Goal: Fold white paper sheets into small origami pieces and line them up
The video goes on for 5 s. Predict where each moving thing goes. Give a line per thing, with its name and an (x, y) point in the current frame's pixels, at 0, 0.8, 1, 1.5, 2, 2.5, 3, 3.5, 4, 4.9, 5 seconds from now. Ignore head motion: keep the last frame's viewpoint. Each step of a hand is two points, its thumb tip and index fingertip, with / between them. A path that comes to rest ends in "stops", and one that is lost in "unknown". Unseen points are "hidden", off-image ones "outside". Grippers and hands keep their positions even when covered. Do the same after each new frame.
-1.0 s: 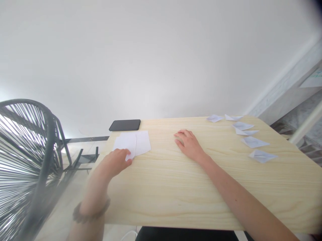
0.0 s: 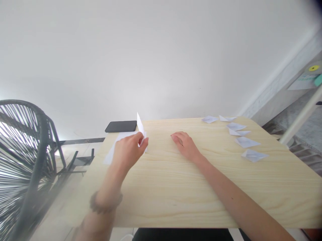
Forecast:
white paper sheet: (142, 131) (171, 137) (171, 139) (174, 143) (176, 146) (171, 142) (172, 144) stops
left hand: (147, 140)/(141, 145) (165, 137)/(162, 130) (168, 139)/(165, 133) (160, 132)/(168, 137) (165, 136)/(173, 139) (168, 140)/(167, 135) (168, 139)/(168, 136) stops
right hand: (175, 138)/(171, 138) (180, 137)/(177, 138) (183, 136)/(179, 139) (185, 137)/(179, 138) (188, 139)/(179, 136) (184, 137)/(180, 132) (180, 140)/(177, 137) stops

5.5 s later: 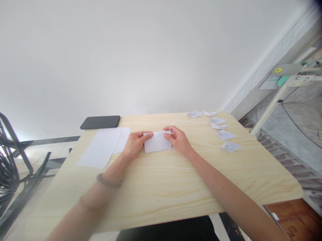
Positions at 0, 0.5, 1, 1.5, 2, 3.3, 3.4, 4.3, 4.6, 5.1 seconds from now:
white paper sheet: (158, 142) (159, 145) (157, 143) (155, 144) (158, 148) (156, 149) (156, 149) (169, 149) (163, 152) (159, 147)
left hand: (153, 135)/(153, 134) (156, 137)/(156, 136) (153, 135)/(153, 135) (154, 136)/(154, 135) (157, 139)/(157, 139) (155, 139)/(154, 142) (154, 139)/(154, 141) (155, 141)/(157, 143) (157, 142)/(158, 144) (154, 138)/(154, 141)
right hand: (166, 135)/(163, 131) (160, 136)/(158, 136) (166, 135)/(165, 136) (168, 137)/(168, 138) (162, 139)/(160, 140) (169, 140)/(167, 143) (171, 139)/(168, 142) (170, 139)/(169, 143) (166, 141)/(164, 144) (174, 137)/(171, 141)

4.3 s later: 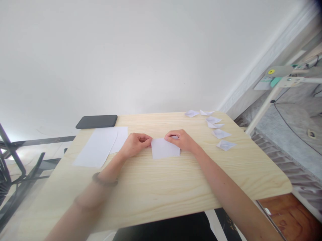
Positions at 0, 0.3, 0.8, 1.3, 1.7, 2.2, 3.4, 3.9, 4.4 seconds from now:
white paper sheet: (166, 148) (160, 151) (156, 146) (156, 143) (157, 142) (156, 143) (156, 144) (157, 144) (156, 148)
left hand: (152, 140)/(154, 142) (154, 141)/(155, 143) (151, 137)/(151, 140) (152, 140)/(153, 135) (151, 141)/(155, 137) (152, 142)/(155, 136) (152, 141)/(155, 136) (154, 139)/(155, 137) (155, 138)/(154, 139)
right hand: (167, 138)/(166, 142) (163, 140)/(161, 143) (171, 136)/(168, 140) (162, 137)/(163, 137) (164, 138)/(160, 138) (163, 142)/(158, 138) (164, 142)/(157, 140) (167, 142)/(161, 143) (161, 140)/(159, 138)

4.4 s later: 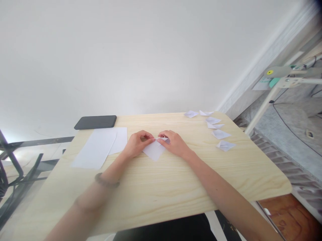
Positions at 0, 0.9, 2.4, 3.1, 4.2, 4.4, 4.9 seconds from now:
white paper sheet: (155, 149) (152, 153) (152, 155) (156, 156) (157, 149) (157, 146) (159, 145)
left hand: (155, 139)/(153, 139) (153, 142)/(151, 146) (153, 143)/(149, 148) (152, 145)/(152, 150) (150, 141)/(155, 141) (147, 141)/(155, 142) (150, 143)/(157, 141)
right hand: (160, 140)/(159, 139) (168, 146)/(168, 150) (166, 146)/(166, 149) (165, 147)/(165, 150) (166, 138)/(163, 138) (165, 139)/(163, 133) (165, 139)/(160, 139)

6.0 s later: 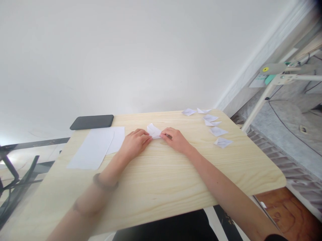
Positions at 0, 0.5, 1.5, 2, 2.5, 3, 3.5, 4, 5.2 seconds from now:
left hand: (151, 140)/(151, 140) (151, 143)/(154, 139) (149, 144)/(158, 142) (149, 145)/(158, 142) (148, 145)/(157, 143) (148, 146)/(157, 144) stops
right hand: (161, 136)/(160, 138) (160, 136)/(163, 137) (161, 134)/(164, 137) (161, 137)/(163, 134) (170, 137)/(165, 130) (159, 141)/(161, 131) (167, 138)/(161, 128) (159, 142)/(161, 130) (172, 135)/(164, 127)

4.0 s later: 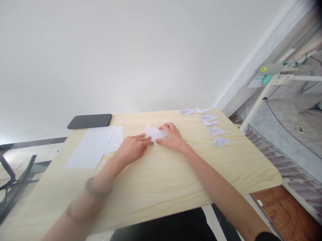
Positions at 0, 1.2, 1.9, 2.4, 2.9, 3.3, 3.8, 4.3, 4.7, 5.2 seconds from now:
white paper sheet: (155, 133) (156, 133) (153, 138) (153, 138) (153, 138) (153, 140) (153, 139) (153, 139) (153, 139) (151, 141)
left hand: (147, 145)/(154, 145) (147, 146)/(154, 145) (150, 141)/(151, 131) (151, 142)/(152, 132) (150, 141)/(150, 132) (150, 142)/(150, 137) (151, 142)/(153, 138) (152, 143)/(153, 139) (147, 140)/(145, 142) (147, 140)/(148, 134)
right hand: (157, 142)/(159, 129) (171, 134)/(162, 126) (158, 140)/(157, 131) (157, 140)/(157, 130) (157, 140)/(157, 131) (157, 140)/(156, 136) (157, 141)/(156, 140) (158, 141)/(155, 140) (163, 137)/(163, 140) (159, 141)/(160, 140)

